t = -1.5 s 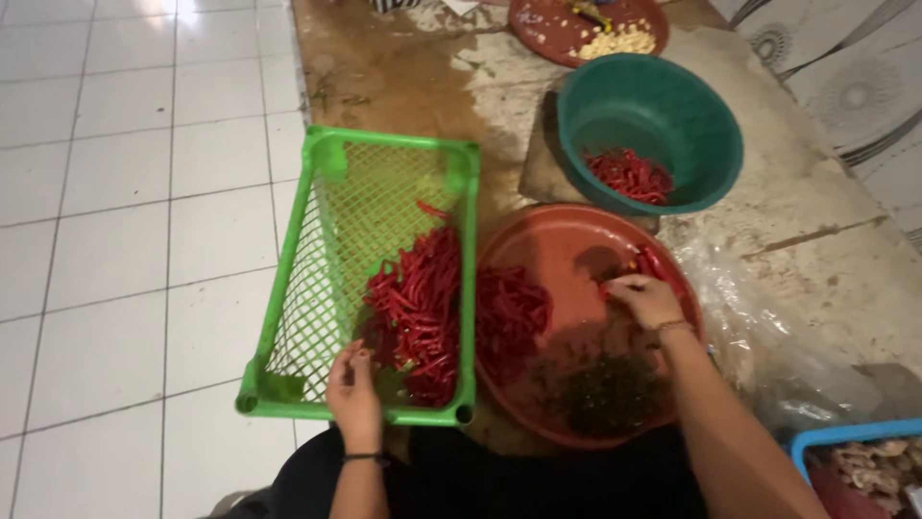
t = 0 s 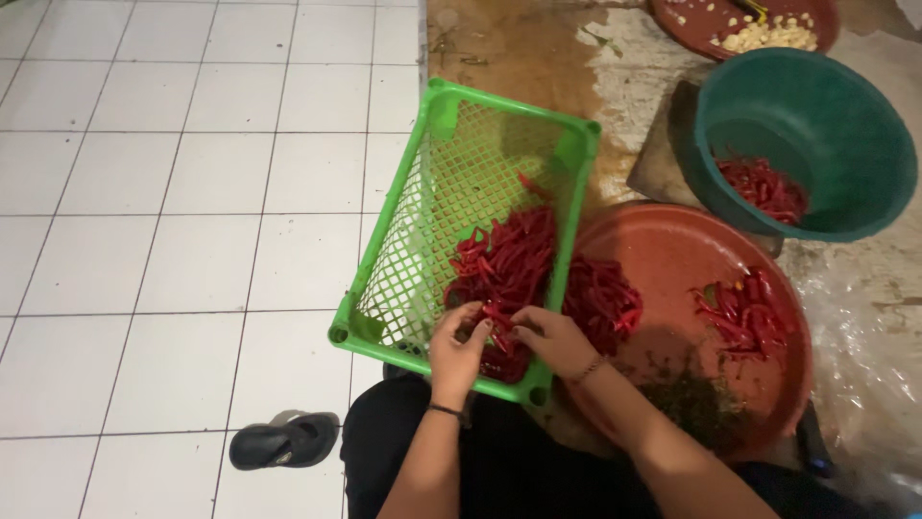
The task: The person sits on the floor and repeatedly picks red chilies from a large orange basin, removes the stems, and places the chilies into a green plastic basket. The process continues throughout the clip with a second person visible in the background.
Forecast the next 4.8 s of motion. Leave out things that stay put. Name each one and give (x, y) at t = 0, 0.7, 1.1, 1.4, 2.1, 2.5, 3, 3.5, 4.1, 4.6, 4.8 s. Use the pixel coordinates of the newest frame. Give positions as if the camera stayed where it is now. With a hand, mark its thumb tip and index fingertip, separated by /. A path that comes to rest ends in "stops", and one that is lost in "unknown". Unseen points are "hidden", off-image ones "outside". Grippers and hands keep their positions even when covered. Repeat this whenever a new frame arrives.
red chili: (497, 316) (549, 328) (605, 319) hidden hidden hidden hidden hidden hidden hidden hidden
red chili: hidden hidden hidden hidden hidden (492, 337) (516, 332) hidden hidden hidden hidden
left hand: (485, 323)/(478, 309) (492, 336)/(487, 312) (483, 325)/(482, 308) (476, 321)/(477, 307) (462, 317)/(469, 305) (472, 316)/(470, 303) (502, 330)/(508, 321) (449, 308)/(449, 294) (451, 310)/(458, 297) (516, 335)/(515, 326) (515, 338)/(520, 332)
right hand: (514, 332)/(511, 323) (559, 347)/(554, 338) (612, 300)/(606, 292) (607, 310)/(606, 294) (509, 346)/(514, 352) (498, 350)/(506, 337) (525, 342)/(525, 332) (611, 294)/(622, 280) (501, 325)/(498, 323) (525, 305)/(518, 293) (523, 317)/(514, 305)

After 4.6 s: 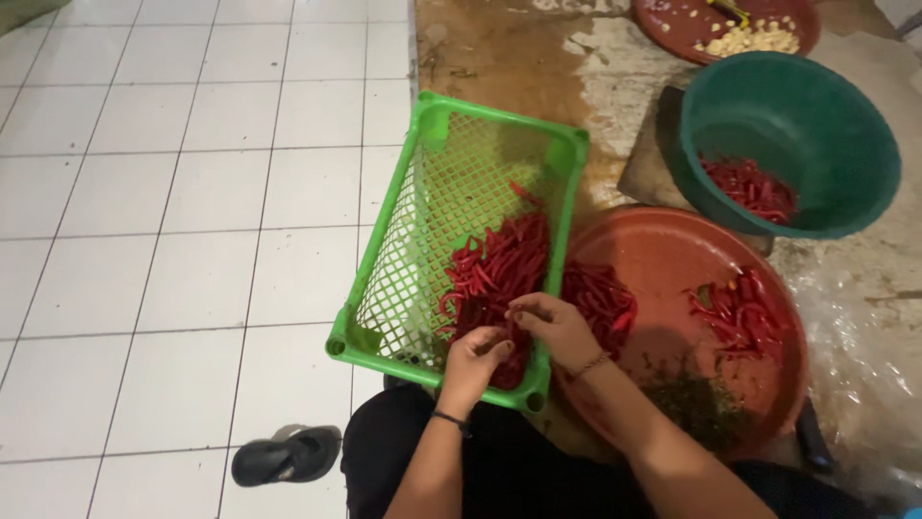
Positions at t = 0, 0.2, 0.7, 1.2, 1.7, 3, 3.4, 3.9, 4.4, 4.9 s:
red chili: (511, 327) (507, 333) (566, 314) hidden hidden hidden hidden hidden hidden hidden
left hand: (508, 343)/(508, 335) (508, 346)/(512, 340) (496, 339)/(501, 326) (438, 323)/(450, 310) (446, 325)/(461, 314) (445, 320)/(461, 310) (447, 321)/(465, 312) (517, 344)/(516, 332) (513, 344)/(516, 333) (492, 325)/(479, 301)
right hand: (516, 313)/(509, 301) (514, 325)/(506, 313) (566, 304)/(565, 306) (592, 296)/(600, 283) (503, 323)/(514, 312) (534, 319)/(528, 313) (518, 314)/(513, 311) (536, 304)/(528, 301) (545, 326)/(540, 328) (620, 316)/(600, 305)

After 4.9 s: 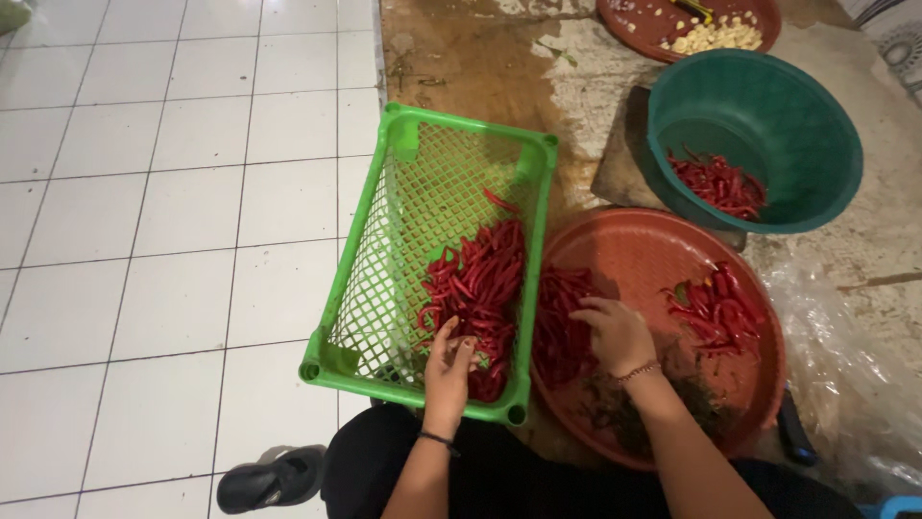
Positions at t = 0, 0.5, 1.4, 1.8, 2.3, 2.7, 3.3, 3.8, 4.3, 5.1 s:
red chili: hidden hidden (494, 371) (520, 385) (533, 393) (590, 336) hidden hidden hidden hidden
left hand: (470, 340)/(457, 315) (465, 348)/(448, 315) (474, 349)/(477, 341) (504, 372)/(508, 360) (519, 389)/(515, 367) (438, 393)/(426, 372) (454, 395)/(447, 377) (450, 396)/(443, 380) (450, 399)/(442, 380) (454, 371)/(447, 353)
right hand: (597, 323)/(577, 313) (487, 311)/(478, 297) (523, 412)/(511, 396) (542, 413)/(536, 390) (544, 415)/(545, 413) (595, 343)/(595, 339) (574, 309)/(571, 298) (584, 304)/(580, 292) (539, 377)/(547, 309) (546, 320)/(546, 292)

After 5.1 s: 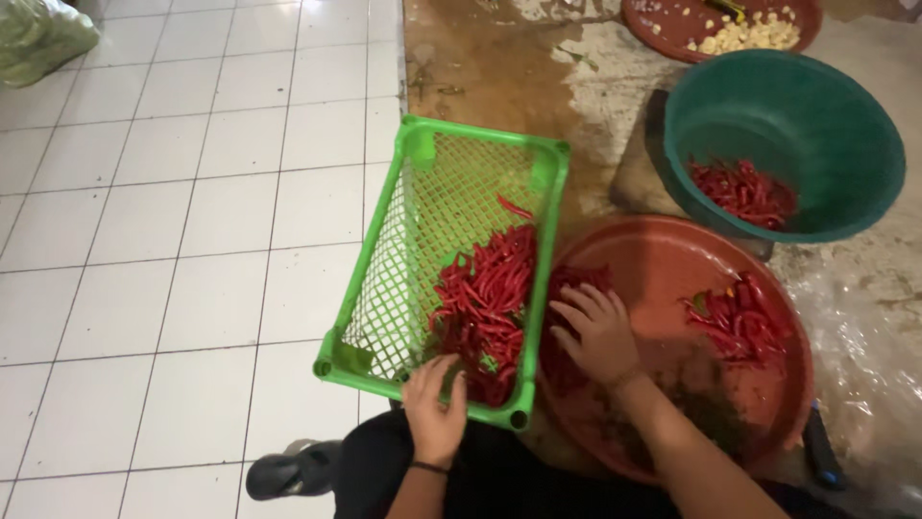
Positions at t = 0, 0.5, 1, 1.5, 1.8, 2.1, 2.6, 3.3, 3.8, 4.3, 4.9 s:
red chili: hidden hidden hidden (503, 307) (482, 350) (479, 364) (585, 336) hidden hidden hidden hidden
red chili: hidden hidden hidden hidden hidden hidden hidden hidden hidden (493, 336) (522, 320)
left hand: (461, 377)/(454, 358) (483, 380)/(478, 363) (482, 376)/(480, 361) (487, 365)/(482, 348) (472, 360)/(465, 337) (458, 355)/(462, 344) (478, 360)/(471, 336) (510, 384)/(508, 370) (512, 382)/(509, 369) (496, 360)/(488, 344) (486, 359)/(480, 339)
right hand: (555, 329)/(555, 301) (484, 294)/(481, 291) (494, 294)/(487, 288) (507, 290)/(502, 279) (502, 348)/(499, 335) (494, 373)/(488, 360) (591, 323)/(588, 313) (534, 310)/(527, 299) (504, 297)/(498, 295) (505, 310)/(499, 302) (517, 320)/(514, 317)

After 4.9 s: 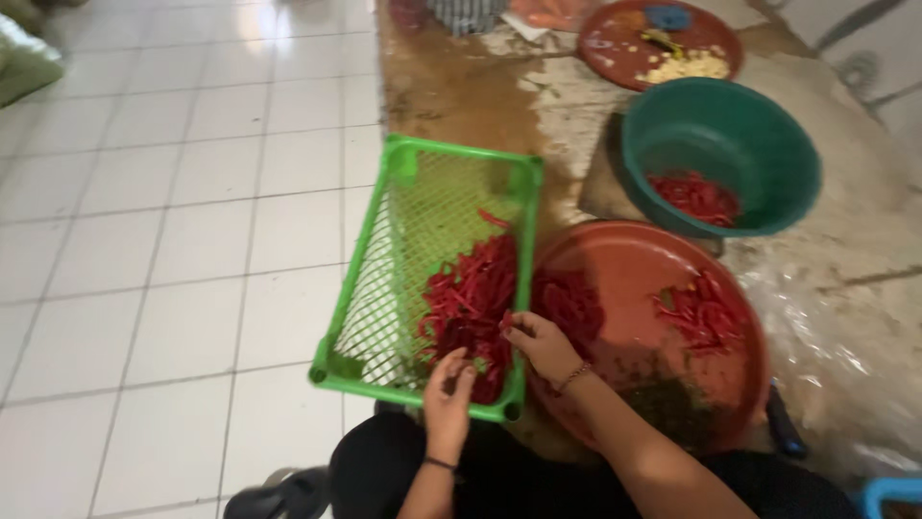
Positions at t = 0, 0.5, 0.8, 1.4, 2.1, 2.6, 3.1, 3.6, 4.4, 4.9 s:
red chili: hidden hidden hidden hidden (486, 378) (486, 376) (576, 306) hidden hidden hidden
left hand: (471, 367)/(465, 348) (500, 406)/(494, 380) (499, 404)/(492, 379) (414, 378)/(406, 358) (477, 369)/(466, 349) (482, 377)/(477, 362) (441, 365)/(442, 348) (420, 376)/(419, 358) (433, 371)/(432, 355) (430, 373)/(429, 356)
right hand: (499, 326)/(496, 324) (633, 313)/(637, 292) (513, 357)/(509, 340) (476, 371)/(479, 354) (507, 391)/(500, 381) (493, 382)/(490, 383) (575, 303)/(577, 295) (550, 308)/(549, 299) (496, 348)/(487, 342) (476, 358)/(478, 355)

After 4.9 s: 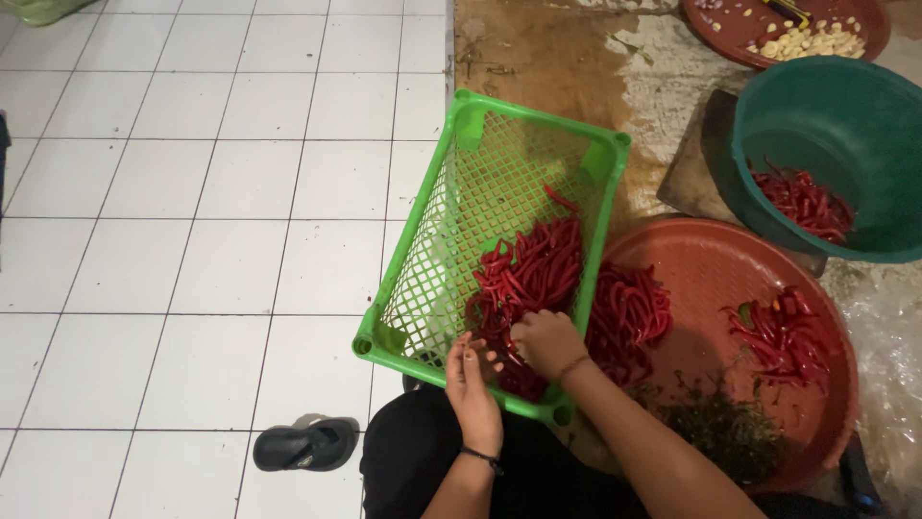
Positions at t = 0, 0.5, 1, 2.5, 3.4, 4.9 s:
left hand: (469, 352)/(470, 334) (524, 365)/(523, 355) (533, 391)/(526, 380) (568, 312)/(560, 308) (606, 372)/(604, 368) (623, 340)/(621, 313)
right hand: (518, 343)/(520, 340) (542, 361)/(534, 359) (600, 436)/(592, 425) (591, 438)/(577, 418) (607, 392)/(596, 395) (584, 417)/(574, 408)

